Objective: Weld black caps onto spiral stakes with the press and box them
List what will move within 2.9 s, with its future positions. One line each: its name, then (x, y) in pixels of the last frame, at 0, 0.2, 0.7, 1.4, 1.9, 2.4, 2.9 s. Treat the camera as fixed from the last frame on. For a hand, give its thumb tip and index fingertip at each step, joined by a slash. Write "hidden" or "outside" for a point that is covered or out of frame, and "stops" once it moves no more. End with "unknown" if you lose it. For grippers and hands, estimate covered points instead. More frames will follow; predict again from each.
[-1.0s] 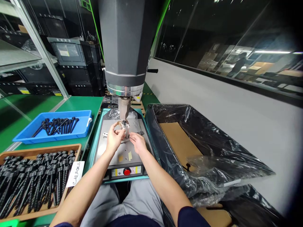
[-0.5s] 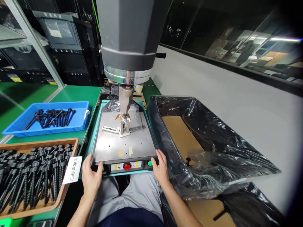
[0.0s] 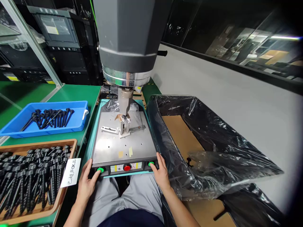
black spiral stake with cap: (122, 127) (122, 127) (122, 127) (127, 123) (130, 121) (128, 131) (129, 140)
left hand: (98, 170)/(92, 159) (97, 169)/(91, 159) (118, 141)/(118, 139) (127, 122)/(126, 123) (125, 119)/(124, 122) (121, 124)/(121, 127) (125, 146)/(123, 139)
right hand: (153, 163)/(157, 152) (153, 163)/(157, 152) (154, 162)/(156, 152) (129, 135)/(127, 131) (127, 121)/(127, 114) (126, 128)/(128, 125) (124, 145)/(126, 137)

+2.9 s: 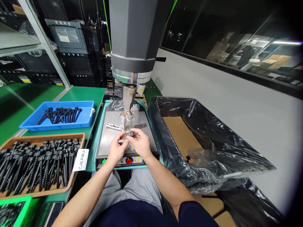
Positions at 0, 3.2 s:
black spiral stake with cap: (131, 134) (152, 151)
left hand: (128, 138)/(126, 133) (99, 179)/(101, 172)
right hand: (127, 137)/(129, 130) (141, 152)/(144, 152)

